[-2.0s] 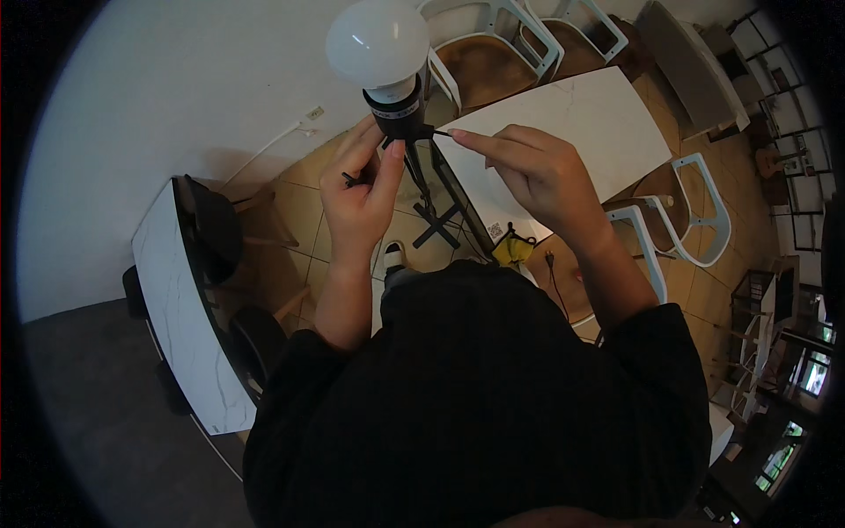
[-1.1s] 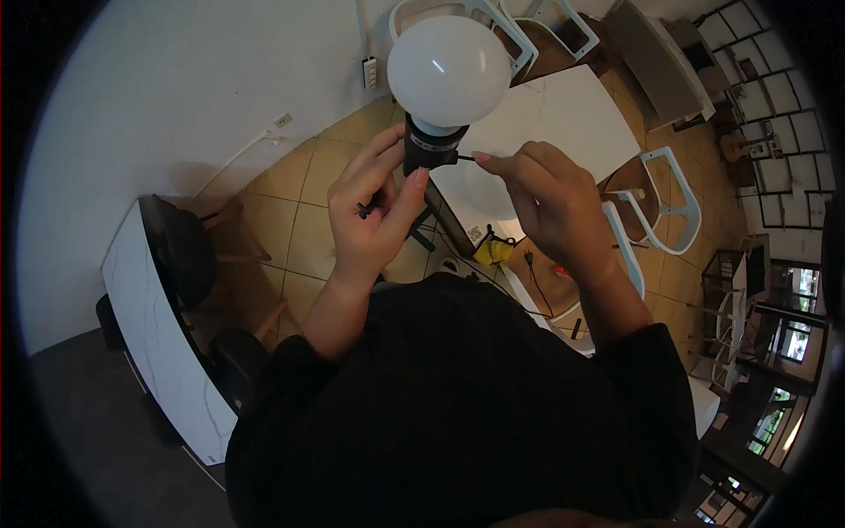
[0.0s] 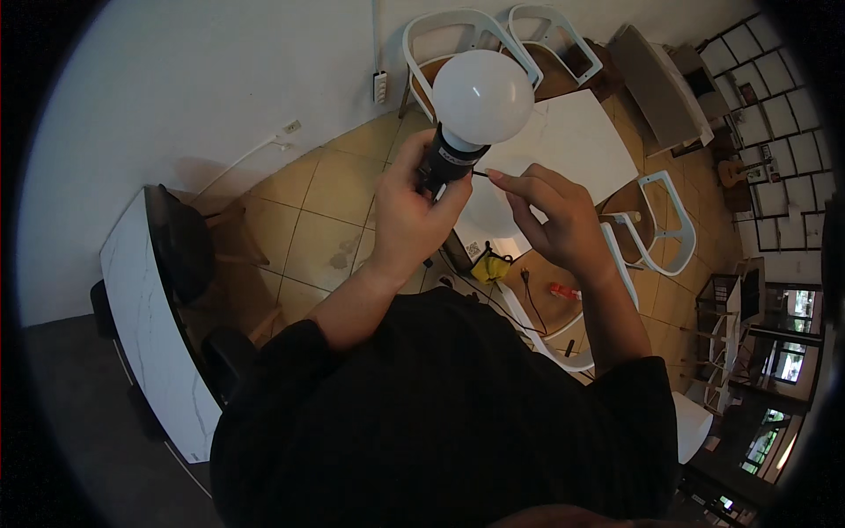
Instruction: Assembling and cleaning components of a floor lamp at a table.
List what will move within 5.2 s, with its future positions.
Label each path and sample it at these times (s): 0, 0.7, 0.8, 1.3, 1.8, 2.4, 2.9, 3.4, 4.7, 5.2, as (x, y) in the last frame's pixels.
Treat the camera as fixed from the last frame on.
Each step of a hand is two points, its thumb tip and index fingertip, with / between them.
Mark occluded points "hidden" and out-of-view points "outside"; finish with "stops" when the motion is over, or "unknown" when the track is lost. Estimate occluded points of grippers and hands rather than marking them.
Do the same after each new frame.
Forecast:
black floor lamp with white bulb: (453, 154) (465, 132) (475, 133) (479, 140) (482, 148) (455, 152) (417, 157) (427, 141) (434, 140) (463, 144)
thin black hooked rod: (483, 174) (531, 163) (538, 167) (538, 169) (534, 173) (535, 174) (507, 178) (507, 161) (506, 148) (552, 207)
thin black hooked rod: hidden hidden hidden hidden hidden hidden (393, 164) (401, 156) (409, 168) (423, 166)
left hand: (466, 174)/(450, 142) (475, 155)/(470, 160) (478, 160)/(471, 162) (483, 162)/(481, 162) (485, 169)/(479, 166) (470, 168)/(467, 173) (440, 161)/(439, 175) (445, 154)/(441, 174) (459, 177)/(446, 170) (450, 173)/(457, 168)
right hand: (514, 198)/(495, 178) (588, 203)/(610, 129) (639, 205)/(715, 136) (535, 205)/(604, 130) (522, 202)/(566, 137) (568, 168)/(529, 174) (539, 162)/(494, 184) (555, 153)/(520, 161) (544, 131)/(512, 149) (570, 234)/(548, 203)

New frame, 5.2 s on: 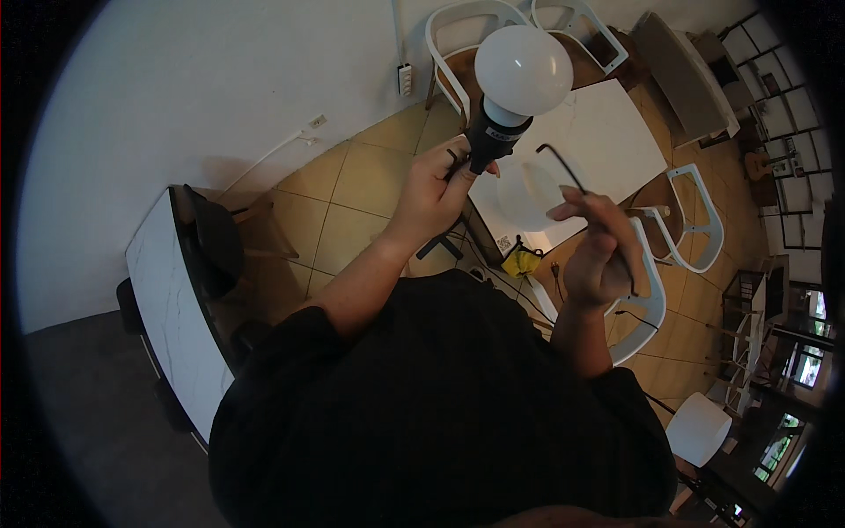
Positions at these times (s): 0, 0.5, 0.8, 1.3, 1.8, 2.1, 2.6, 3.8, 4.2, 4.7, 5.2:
black floor lamp with white bulb: (495, 135) (457, 104) (466, 101) (462, 96) (475, 93) (473, 95) (485, 102) (476, 93) (507, 87) (501, 84) (496, 81)
thin black hooked rod: (589, 201) (516, 180) (503, 174) (498, 172) (519, 195) (489, 158) (496, 161) (540, 110) (544, 97) (551, 107) (557, 105)
thin black hooked rod: (454, 157) (419, 147) (425, 140) hidden hidden hidden hidden hidden hidden hidden hidden
thin black hooked rod: (452, 154) (416, 144) (423, 137) hidden hidden hidden hidden hidden hidden hidden hidden
left hand: (483, 164)/(490, 159) (453, 135)/(461, 135) (461, 134)/(453, 138) (467, 129)/(469, 121) (474, 120)/(479, 114) (474, 123)/(477, 118) (481, 127)/(485, 121) (473, 127)/(474, 123) (483, 120)/(500, 119) (480, 114)/(497, 116) (480, 113)/(493, 115)
right hand: (607, 229)/(584, 197) (528, 205)/(512, 171) (498, 193)/(492, 162) (494, 196)/(488, 163) (521, 336)/(512, 176) (500, 333)/(532, 168) (488, 299)/(520, 168) (504, 177)/(529, 98) (577, 146)/(611, 95) (562, 166)/(549, 86) (587, 136)/(641, 63)

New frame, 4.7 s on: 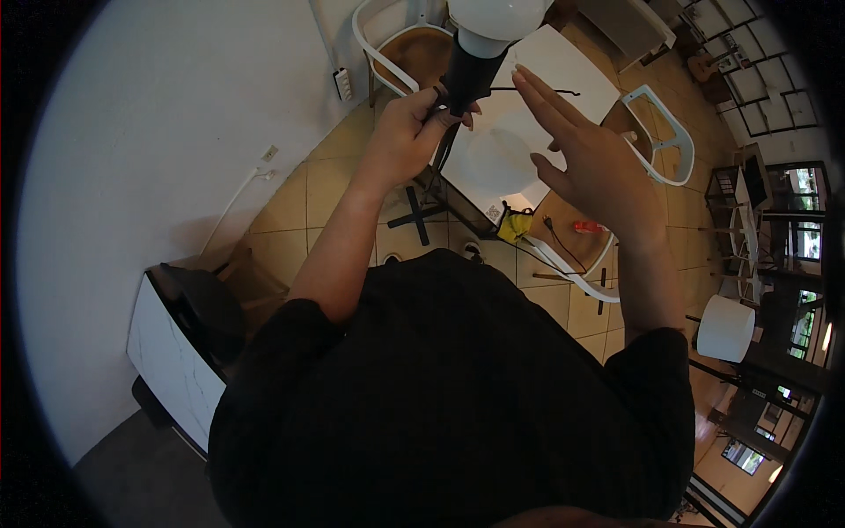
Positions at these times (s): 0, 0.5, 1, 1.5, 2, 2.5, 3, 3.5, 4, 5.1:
black floor lamp with white bulb: (470, 74) (463, 71) (458, 75) (402, 60) (413, 63) (410, 64) (405, 60) (394, 57) (392, 80) (378, 104)
thin black hooked rod: (533, 90) (530, 83) (523, 86) (486, 72) (525, 91) (516, 73) (491, 65) (484, 59) (497, 79) (433, 102)
left hand: (457, 110)/(474, 108) (455, 108)/(467, 107) (450, 111)/(462, 107) (416, 98)/(431, 93) (423, 102)/(434, 99) (423, 100)/(432, 99) (418, 95)/(429, 93) (415, 91)/(424, 88) (412, 110)/(421, 104) (407, 124)/(412, 121)
right hand: (555, 144)/(530, 69) (585, 115)/(629, 40) (550, 107)/(612, 40) (512, 104)/(539, 32) (489, 134)/(510, 45) (484, 138)/(491, 47) (497, 124)/(504, 35) (480, 127)/(474, 37) (484, 124)/(512, 31) (431, 101)/(461, 109)

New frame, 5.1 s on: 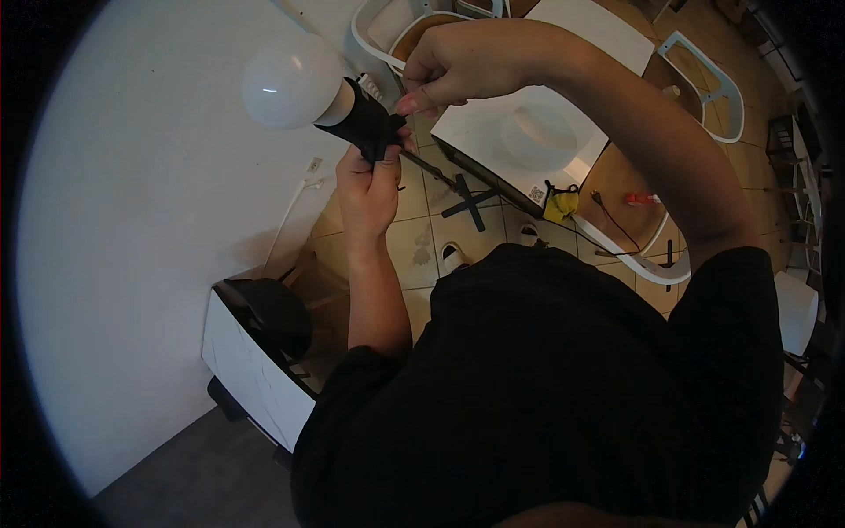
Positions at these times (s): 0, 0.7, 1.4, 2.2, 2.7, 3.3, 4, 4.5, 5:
black floor lamp with white bulb: (363, 124) (382, 112) (402, 110) (413, 144) (426, 144) (439, 147) (442, 93) (452, 42) (459, 46)
thin black hooked rod: (409, 111) (417, 113) (430, 107) hidden hidden hidden (546, 70) (544, 72) (545, 114)
thin black hooked rod: hidden hidden (388, 136) hidden hidden hidden (434, 117) (454, 118) (445, 119)
thin black hooked rod: hidden hidden (385, 134) hidden hidden hidden (432, 114) (451, 115) (443, 117)
left hand: (393, 137)/(403, 131) (405, 132)/(414, 123) (418, 137)/(425, 124) (385, 115)/(397, 106) (395, 117)/(406, 104) (431, 121)/(426, 103) (454, 102)/(453, 88) (457, 98)/(449, 89) (456, 108)/(456, 96)
right hand: (404, 113)/(443, 109) (416, 111)/(440, 115) (425, 107)/(431, 100) (516, 518)/(520, 509) (548, 460)/(523, 462) (625, 191)/(604, 177) (548, 188)/(533, 179) (526, 190)/(515, 182) (522, 185)/(512, 176)

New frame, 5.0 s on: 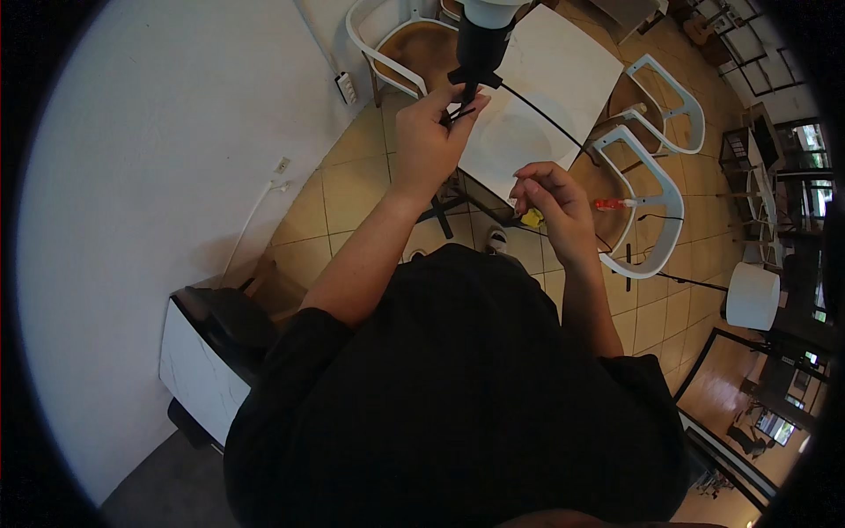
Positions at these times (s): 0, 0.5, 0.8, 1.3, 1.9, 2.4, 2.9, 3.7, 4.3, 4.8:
black floor lamp with white bulb: (481, 46) (383, 71) (357, 81) (250, 111) (253, 140) (303, 135) (343, 123) (416, 95) stops
thin black hooked rod: (549, 120) (482, 137) (471, 143) (393, 162) (382, 108) (414, 100) (453, 113) (492, 111) stops
thin black hooked rod: (458, 115) (383, 122) (355, 144) (283, 195) (289, 209) (320, 205) (344, 202) (397, 221) (475, 184) (460, 203)
thin black hooked rod: (457, 112) (381, 120) (352, 141) (280, 193) (286, 208) (316, 203) (341, 200) (369, 249) (342, 203) (356, 187)
left hand: (472, 105)/(471, 94) (419, 116)/(418, 108) (396, 123)/(394, 118) (311, 152)/(306, 137) (311, 159)/(307, 162) (352, 150)/(338, 142) (385, 192)/(350, 157) (387, 234)/(395, 223) (351, 203)/(362, 201) (387, 164)/(386, 133)
right hand: (530, 183)/(520, 175) (526, 188)/(515, 175) (544, 183)/(531, 171) (546, 182)/(530, 173) (544, 179)/(530, 172) (527, 187)/(513, 177) (476, 212)/(462, 198) (407, 232)/(394, 214) (565, 181)/(550, 163) (460, 282)/(448, 290)

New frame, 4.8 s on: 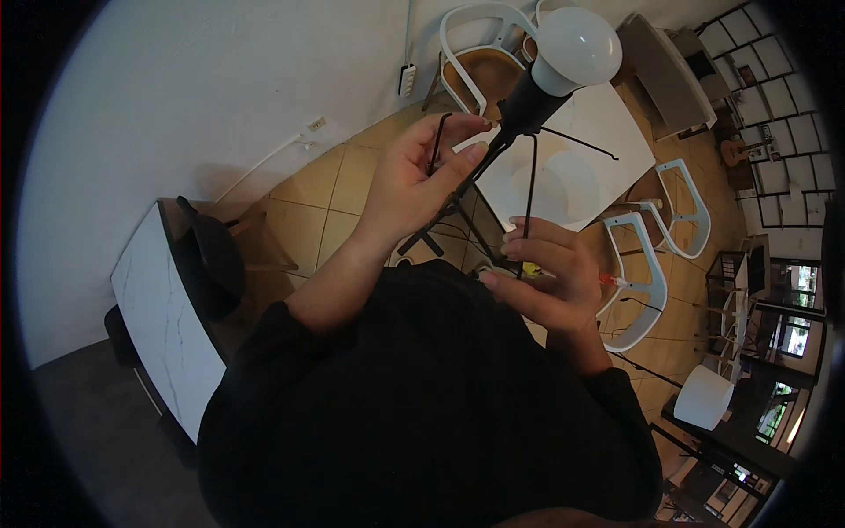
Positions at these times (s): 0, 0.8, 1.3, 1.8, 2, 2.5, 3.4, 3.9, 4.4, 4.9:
thin black hooked rod: (529, 205) (514, 190) (497, 165) (489, 165) (486, 160) (480, 174) (472, 182) (464, 194) (471, 185) (476, 182)
thin black hooked rod: (434, 153) (470, 111) (481, 122) (469, 117) (463, 118) (480, 118) (489, 112) (494, 113) (493, 110) (500, 110)
left hand: (474, 146)/(482, 122) (478, 113)/(499, 100) (512, 134)/(509, 105) (505, 134)/(510, 116) (497, 127)/(500, 116) (490, 130)/(508, 128) (499, 114)/(517, 129) (504, 115)/(523, 127) stops
right hand: (496, 276)/(495, 274) (497, 236)/(476, 240) (465, 229)/(447, 222) (447, 216)/(435, 206) (437, 212)/(428, 202) (489, 231)/(470, 196) (610, 222)/(636, 154) (540, 250)/(522, 187) (531, 243)/(552, 148) (536, 232)/(527, 180)

